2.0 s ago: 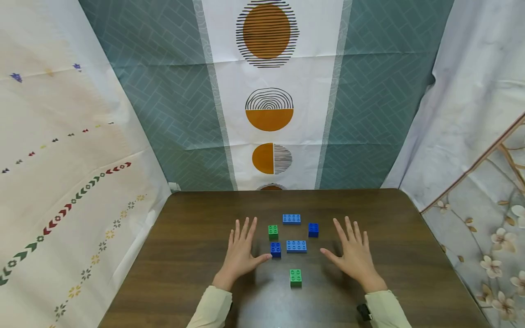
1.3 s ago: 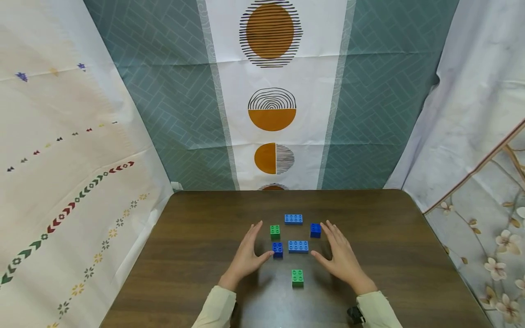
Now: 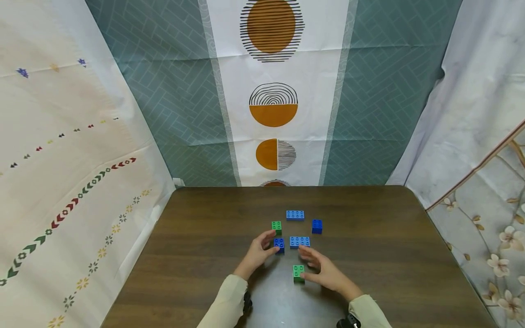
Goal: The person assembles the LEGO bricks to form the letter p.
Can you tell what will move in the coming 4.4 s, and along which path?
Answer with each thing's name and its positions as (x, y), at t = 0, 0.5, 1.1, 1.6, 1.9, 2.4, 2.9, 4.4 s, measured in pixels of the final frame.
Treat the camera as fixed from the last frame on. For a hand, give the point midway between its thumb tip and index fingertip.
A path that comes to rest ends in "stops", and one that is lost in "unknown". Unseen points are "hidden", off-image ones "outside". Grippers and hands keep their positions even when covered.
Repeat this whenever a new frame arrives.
green square brick: (299, 273) (299, 273) (299, 273) (298, 272) (299, 268) (300, 259) stops
right hand: (298, 261) (296, 270) (297, 272) (297, 272) (297, 267) (298, 258) stops

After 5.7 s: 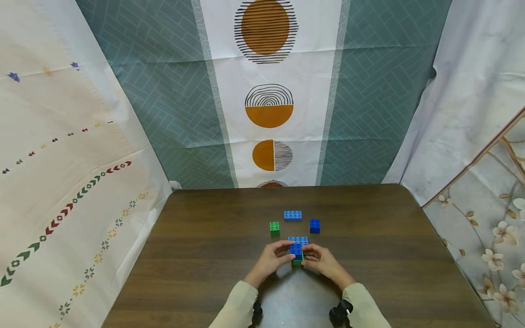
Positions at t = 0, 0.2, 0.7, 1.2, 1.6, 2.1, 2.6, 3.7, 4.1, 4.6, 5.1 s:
right hand: (299, 257) (299, 256) (300, 257) (299, 256) (299, 257) (299, 257) (298, 257) (305, 249) (303, 239) stops

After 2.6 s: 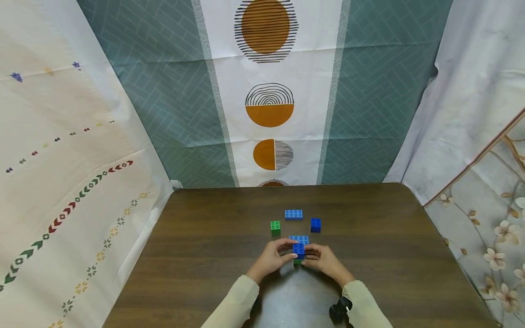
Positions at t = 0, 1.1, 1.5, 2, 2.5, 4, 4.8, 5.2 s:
light blue long brick: (299, 240) (299, 240) (299, 240) (299, 240) (298, 240) (304, 233) (308, 234) (305, 239)
right hand: (299, 256) (305, 248) (303, 238) (300, 239) (300, 240) (305, 234) (309, 235) (308, 239)

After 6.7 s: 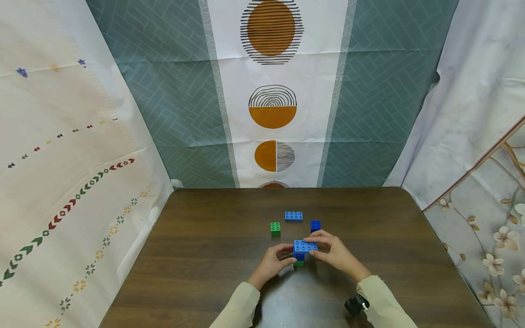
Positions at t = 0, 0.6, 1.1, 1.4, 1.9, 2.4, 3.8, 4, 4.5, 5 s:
right hand: (305, 247) (300, 247) (298, 247) (298, 248) (298, 248) (298, 248) (299, 248) (301, 241) (300, 224) (291, 223)

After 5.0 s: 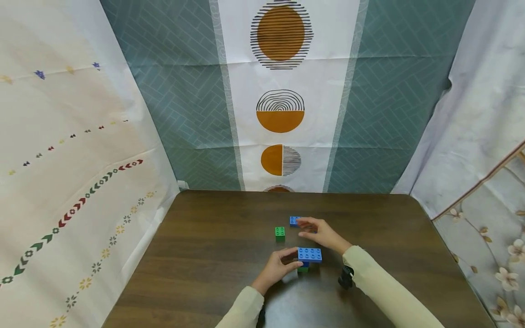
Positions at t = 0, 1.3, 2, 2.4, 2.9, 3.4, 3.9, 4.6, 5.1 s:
green square brick: (280, 233) (280, 233) (280, 235) (282, 234) (293, 229) (301, 226) (307, 231) (310, 244) (307, 248)
right hand: (296, 227) (281, 234) (279, 235) (282, 234) (292, 229) (301, 225) (307, 231) (310, 245) (307, 248)

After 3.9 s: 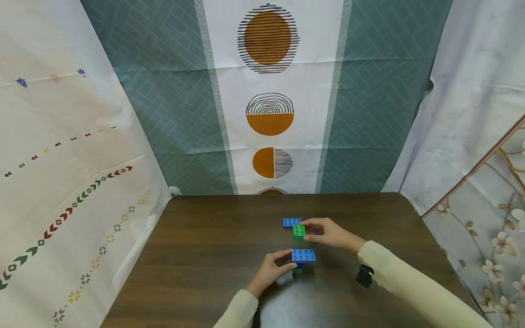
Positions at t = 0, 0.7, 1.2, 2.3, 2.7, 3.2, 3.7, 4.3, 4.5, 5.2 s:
green square brick: (299, 232) (301, 245) (299, 249) stops
right hand: (299, 232) (302, 246) (299, 249) stops

